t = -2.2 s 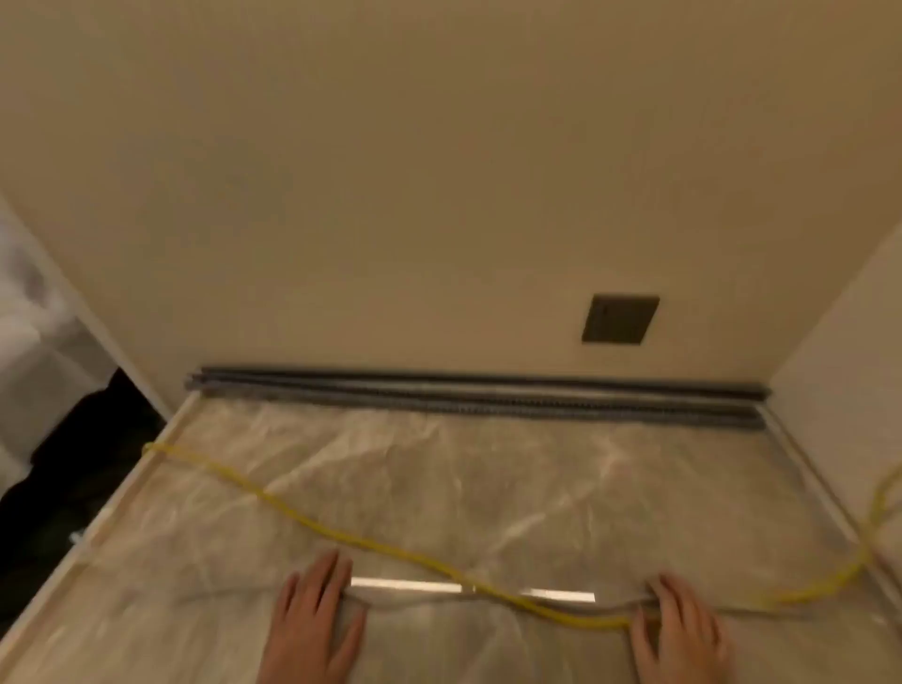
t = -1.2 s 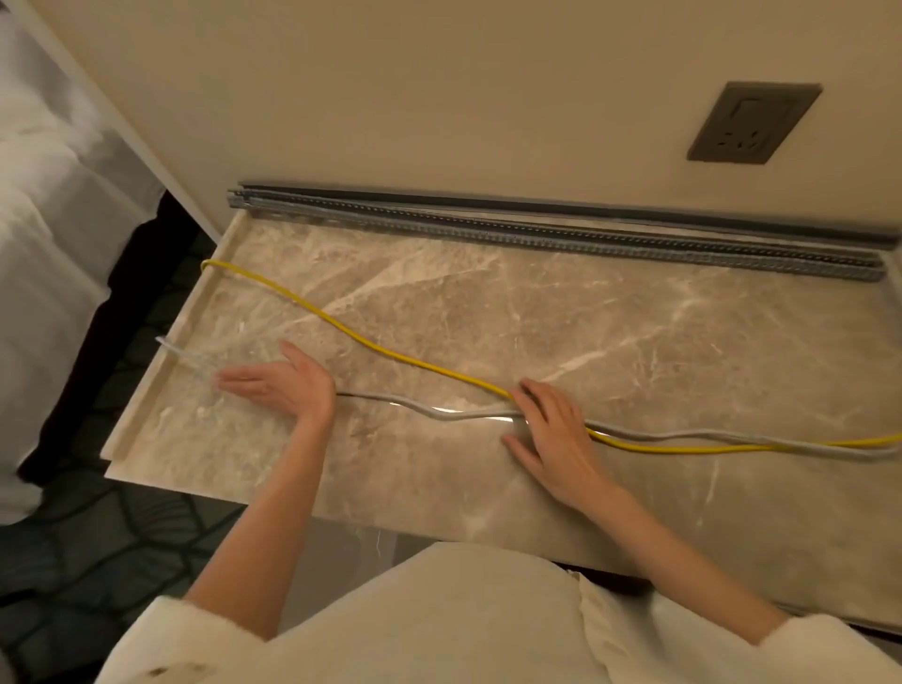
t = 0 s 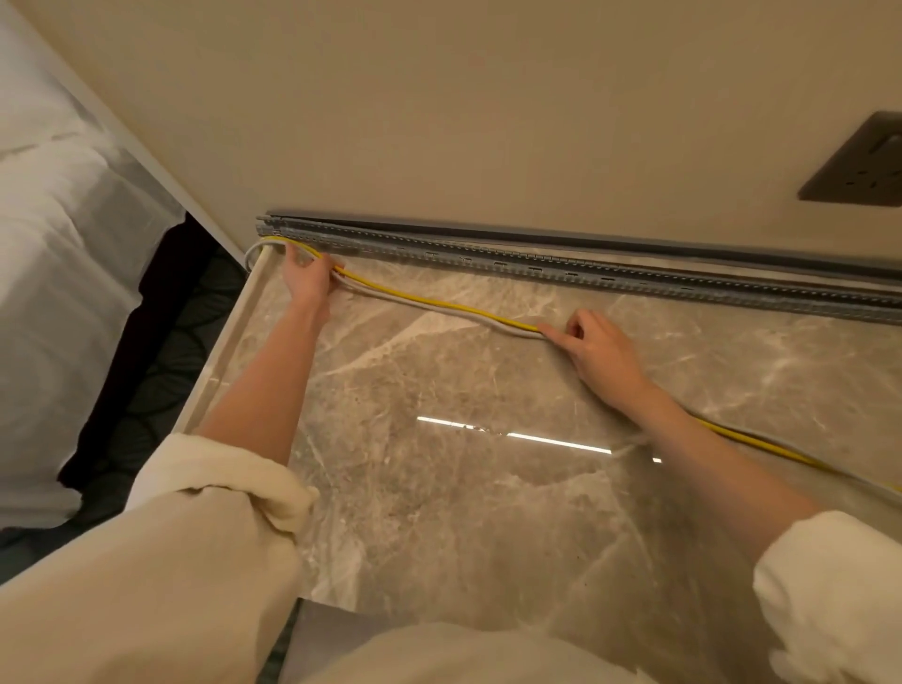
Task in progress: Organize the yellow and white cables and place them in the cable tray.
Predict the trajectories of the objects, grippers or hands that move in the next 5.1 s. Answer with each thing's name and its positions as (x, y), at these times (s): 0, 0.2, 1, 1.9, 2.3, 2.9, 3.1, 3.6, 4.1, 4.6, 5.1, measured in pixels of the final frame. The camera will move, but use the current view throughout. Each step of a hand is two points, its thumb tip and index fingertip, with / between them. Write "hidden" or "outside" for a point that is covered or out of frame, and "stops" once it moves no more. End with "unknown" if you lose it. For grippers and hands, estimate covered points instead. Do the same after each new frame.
yellow and white cables: (528, 329) (542, 325) (637, 361) (676, 312) (693, 291) (712, 279) (712, 283) (712, 291) (716, 292) (710, 293) (699, 290)
left hand: (330, 264)/(289, 247) (350, 268)/(319, 249) (641, 367)/(645, 358) (694, 316)/(698, 306) (699, 292)/(687, 285) (708, 279)/(695, 278) (706, 280)/(698, 278) (708, 298)/(686, 305) (836, 335)/(850, 302) (834, 342)/(854, 301) (785, 335)/(813, 298)
right hand: (552, 338)/(546, 326) (565, 335)/(558, 317) (841, 442)/(844, 425) outside outside outside outside outside outside outside outside

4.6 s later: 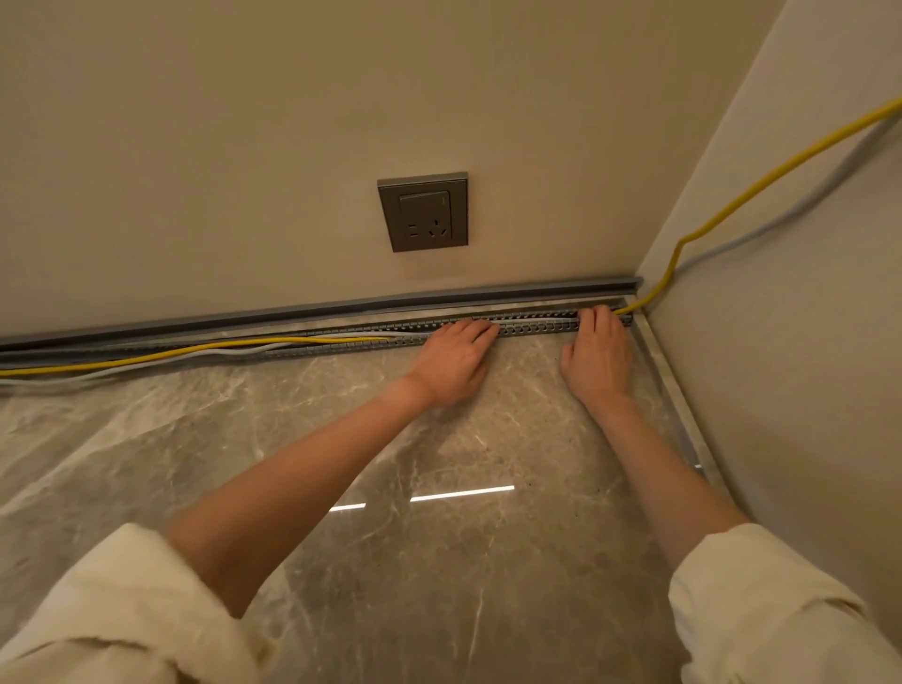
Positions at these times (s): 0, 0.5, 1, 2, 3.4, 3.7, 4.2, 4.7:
yellow and white cables: (383, 338) (368, 339) (324, 343) (251, 342) (187, 350) stops
left hand: (486, 360)/(495, 320) (439, 364)/(454, 326) (267, 371)/(276, 333) (158, 349)/(168, 341) outside outside outside outside
right hand: (574, 346)/(583, 326) (586, 345)/(599, 325) (403, 382)/(396, 336) (279, 344)/(279, 338) (85, 367)/(80, 348) (41, 382)/(19, 358) (49, 373)/(30, 355) (52, 364)/(56, 361)

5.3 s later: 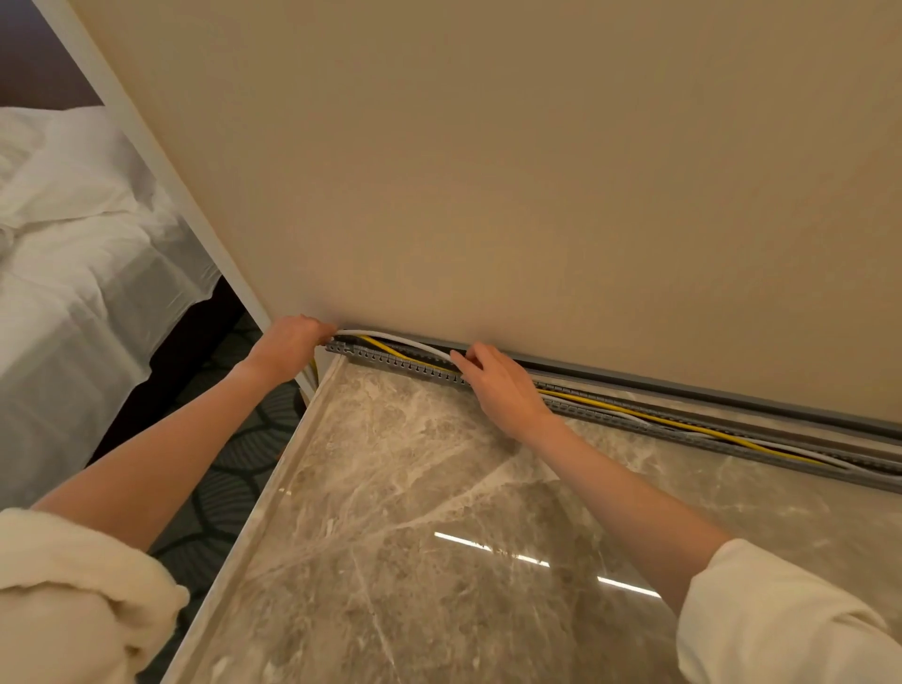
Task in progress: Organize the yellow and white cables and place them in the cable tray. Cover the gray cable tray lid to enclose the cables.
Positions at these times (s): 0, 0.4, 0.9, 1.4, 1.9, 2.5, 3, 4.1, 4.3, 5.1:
yellow and white cables: (620, 412) (618, 411) (624, 410) (616, 402) (617, 399) (622, 399) (645, 411) stops
gray cable tray lid: (623, 381) (623, 381) (623, 381) (623, 381) (623, 381) (623, 381) (663, 380) (643, 375) (641, 384) (608, 385)
left hand: (312, 336)/(330, 338) (308, 341)/(337, 329) (339, 348)/(339, 339) (346, 373)/(339, 346) (377, 393)/(379, 348) (395, 384)/(396, 351) (630, 403)/(645, 367) (835, 444)/(842, 421) (858, 453)/(854, 424) (868, 459)/(832, 440)
right hand: (479, 380)/(457, 348) (482, 381)/(455, 352) (488, 388)/(452, 355) (477, 391)/(468, 378) (496, 402)/(476, 375) (604, 428)/(588, 392) (868, 480)/(880, 436) outside outside outside

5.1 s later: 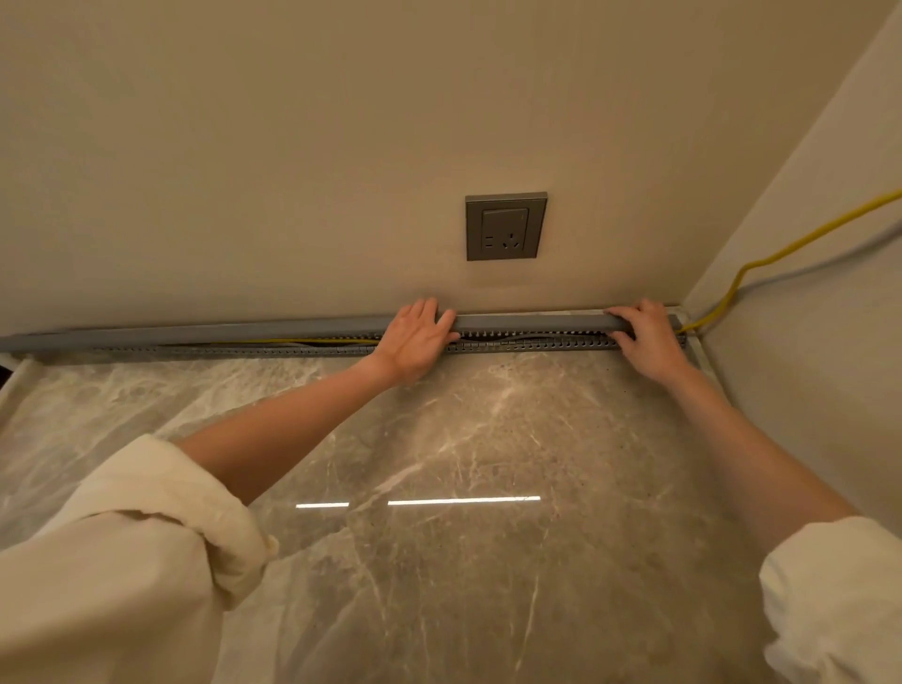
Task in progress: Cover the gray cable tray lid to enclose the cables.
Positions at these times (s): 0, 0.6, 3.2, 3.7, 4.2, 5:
gray slotted cable tray: (388, 347) (388, 347) (390, 353) (397, 355) (390, 364) (395, 374)
gray cable tray lid: (374, 327) (387, 337) (395, 343) (403, 342) (395, 354) (395, 363)
left hand: (454, 329)/(438, 321) (506, 345)/(487, 328) (555, 363)/(546, 356) (560, 367)/(569, 343) (555, 387)/(556, 362) (524, 393)/(508, 374)

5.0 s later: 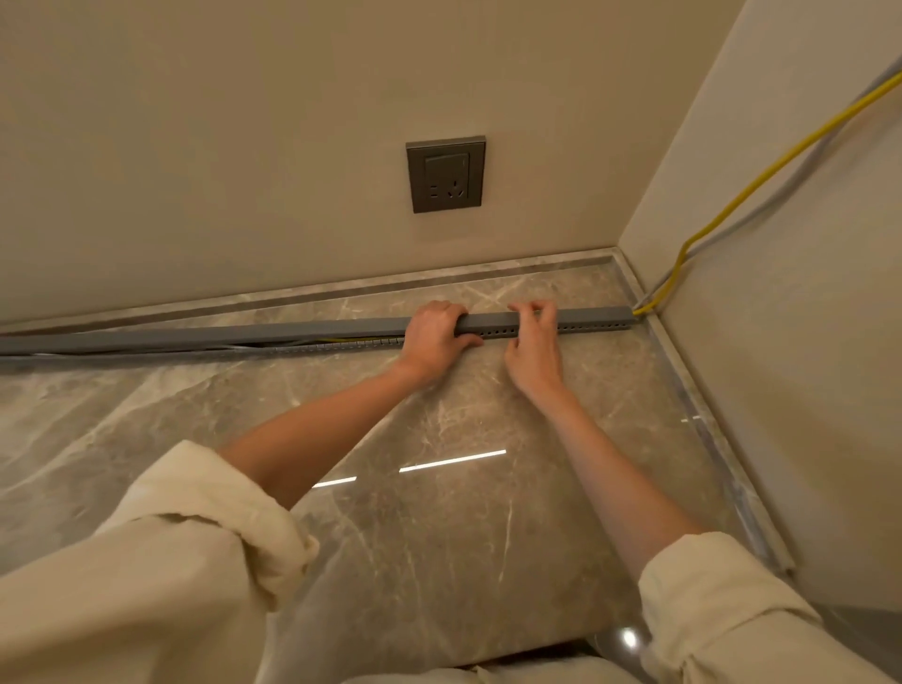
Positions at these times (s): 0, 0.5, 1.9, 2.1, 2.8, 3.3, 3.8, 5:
gray slotted cable tray: (352, 344) (311, 346) (247, 350) (248, 349) (209, 356) (176, 354) (170, 357) (159, 363)
gray cable tray lid: (352, 329) (309, 331) (245, 337) (246, 337) (205, 342) (172, 341) (165, 344) (154, 350)
left hand: (482, 338)/(465, 323) (304, 358)/(295, 314) (196, 355)/(198, 328) (111, 364)/(113, 338) (5, 358)/(27, 339) outside outside outside
right hand: (518, 341)/(514, 306) (368, 341)/(371, 309) (238, 350)/(246, 323) (238, 349)/(246, 324) (117, 350)/(147, 342) (37, 359)/(60, 343) outside/(9, 341) outside/(1, 362)

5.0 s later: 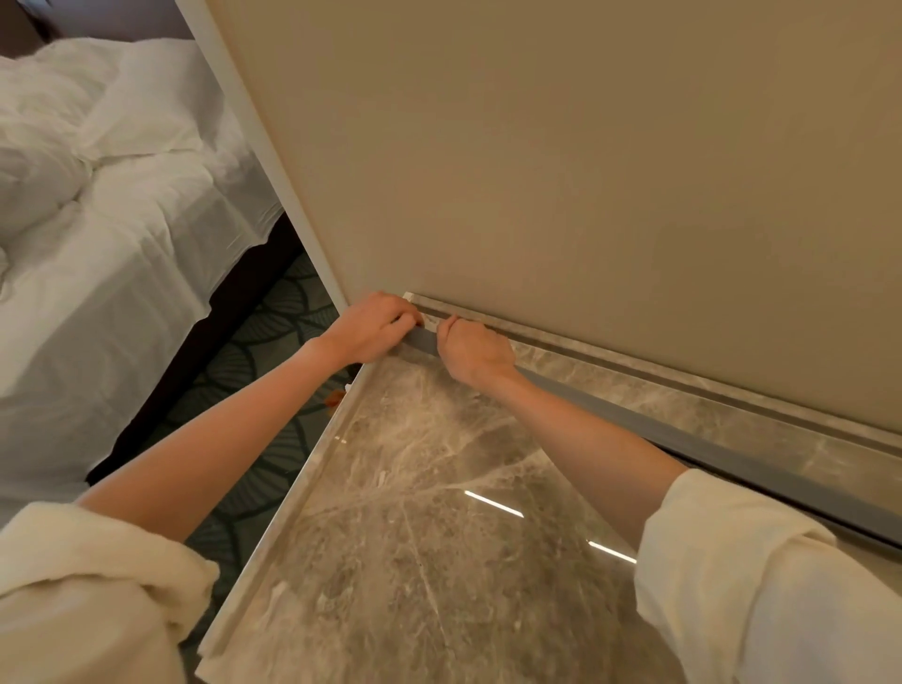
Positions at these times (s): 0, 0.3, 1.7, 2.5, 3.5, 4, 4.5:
yellow and white cables: (363, 321) (363, 321) (363, 321) (363, 321) (363, 321) outside outside
gray slotted cable tray: (606, 426) (607, 425) (684, 399) (771, 447) (806, 433) (837, 412) (825, 412)
gray cable tray lid: (606, 410) (608, 410) (683, 415) (767, 461) (799, 448) (829, 427) (818, 427)
left hand: (415, 316)/(415, 331) (423, 309)/(404, 326) (457, 323)/(442, 340) (667, 433)/(660, 395) (820, 454)/(824, 427) (824, 423)/(840, 403) (858, 436)/(874, 413)
right hand: (451, 316)/(452, 348) (454, 314)/(457, 334) (554, 384)/(584, 368) (842, 489)/(857, 462) outside outside outside

